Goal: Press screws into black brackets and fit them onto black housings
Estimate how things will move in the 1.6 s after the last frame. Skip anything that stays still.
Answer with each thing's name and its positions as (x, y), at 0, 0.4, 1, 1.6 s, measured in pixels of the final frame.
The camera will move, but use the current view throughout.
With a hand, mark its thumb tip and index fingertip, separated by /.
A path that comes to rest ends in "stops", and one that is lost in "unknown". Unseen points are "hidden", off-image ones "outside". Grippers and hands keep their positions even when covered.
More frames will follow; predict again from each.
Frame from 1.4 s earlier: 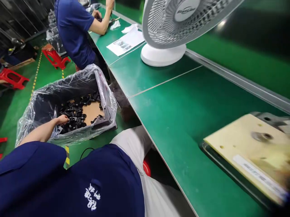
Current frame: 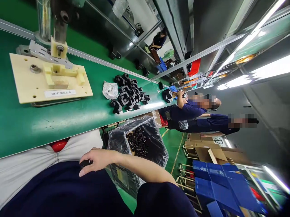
black plastic bracket: hidden hidden outside (44, 162)
black knob screw: (86, 163) (78, 163) (48, 165) (59, 163)
right hand: (79, 178)/(78, 166) (79, 161)/(71, 160) (47, 168)/(41, 160) (61, 165)/(54, 159)

